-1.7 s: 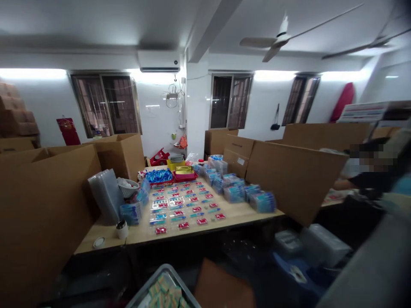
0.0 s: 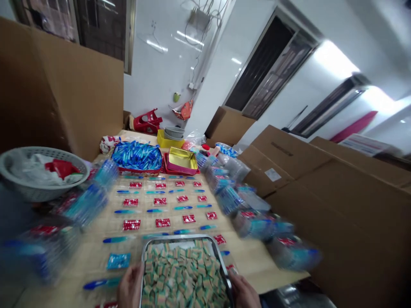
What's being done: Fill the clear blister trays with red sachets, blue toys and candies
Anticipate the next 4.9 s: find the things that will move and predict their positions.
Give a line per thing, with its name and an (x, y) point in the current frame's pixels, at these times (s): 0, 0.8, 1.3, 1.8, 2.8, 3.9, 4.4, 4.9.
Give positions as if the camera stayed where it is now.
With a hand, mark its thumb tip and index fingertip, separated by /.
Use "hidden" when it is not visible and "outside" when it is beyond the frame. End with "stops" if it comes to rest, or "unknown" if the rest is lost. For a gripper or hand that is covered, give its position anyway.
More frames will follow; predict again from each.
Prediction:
metal tray of green-and-tan candies: (183, 278) (192, 258) stops
green-and-tan candy: hidden hidden hidden hidden hidden hidden (195, 246) (194, 233)
left hand: (148, 262)/(147, 266) (167, 252)/(159, 252) (169, 269)/(170, 262) (170, 256)/(172, 251) (175, 254)/(178, 249) (192, 248)/(186, 242) (197, 244)/(190, 239) (196, 234)/(190, 230)
right hand: (228, 272)/(231, 278) (235, 254)/(236, 258) (231, 269)/(227, 262) (187, 253)/(188, 254) (184, 248)/(183, 250) (189, 250)/(183, 246) (197, 254)/(190, 238) (198, 237)/(197, 234)

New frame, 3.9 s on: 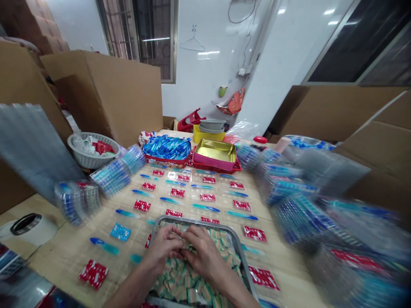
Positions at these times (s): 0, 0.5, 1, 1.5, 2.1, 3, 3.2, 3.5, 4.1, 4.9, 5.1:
green-and-tan candy: hidden (189, 244) (195, 230) (214, 232) (237, 216) (237, 229) (234, 226) hidden hidden hidden hidden
left hand: (183, 245)/(181, 236) (191, 243)/(186, 235) (197, 232)/(193, 226) (215, 235)/(208, 227) (206, 237)/(200, 233) (173, 234)/(173, 233) (169, 233)/(171, 234) (181, 233)/(181, 229) (179, 233)/(184, 232) (183, 254)/(190, 256) (183, 256)/(190, 252)
right hand: (185, 250)/(176, 239) (186, 255)/(185, 232) (197, 236)/(199, 234) (218, 235)/(222, 233) (242, 228)/(239, 225) (238, 228)/(236, 234) (234, 225)/(231, 228) (190, 235)/(190, 235) (194, 241)/(189, 236) (193, 255)/(189, 250) (193, 257)/(187, 251)

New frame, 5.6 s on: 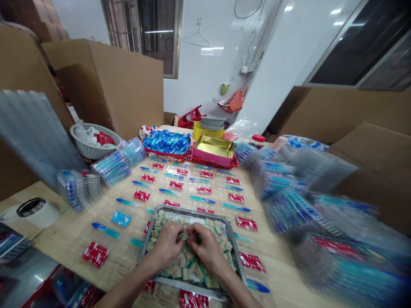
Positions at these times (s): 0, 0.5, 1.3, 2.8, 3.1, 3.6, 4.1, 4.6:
green-and-tan candy: (184, 235) (185, 235) (185, 233) (224, 196) stops
left hand: (178, 241)/(185, 237) (180, 240)/(188, 236) (181, 240)/(190, 226) (173, 222)/(176, 219) (178, 219)/(183, 220) stops
right hand: (193, 242)/(187, 238) (192, 236)/(184, 235) (192, 241)/(183, 238) (228, 195)/(225, 199) (206, 211)/(203, 210) (199, 227)/(191, 227) (196, 222)/(187, 221) (194, 227)/(190, 226)

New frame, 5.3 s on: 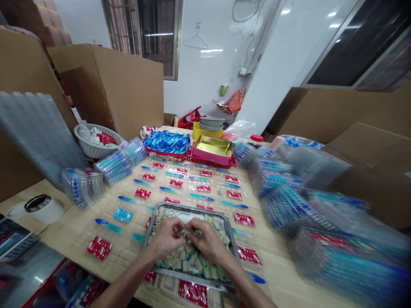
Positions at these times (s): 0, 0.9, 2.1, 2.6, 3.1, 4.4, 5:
green-and-tan candy: (184, 232) (188, 246) (227, 171) (224, 174) (223, 174) (218, 175) (218, 175)
left hand: (180, 239)/(184, 234) (183, 253)/(190, 249) unknown
right hand: (191, 237)/(189, 237) (196, 253)/(190, 249) (222, 168)/(224, 170) (221, 174)/(223, 176) (220, 175)/(223, 176) (203, 225)/(198, 225) (194, 222)/(196, 221)

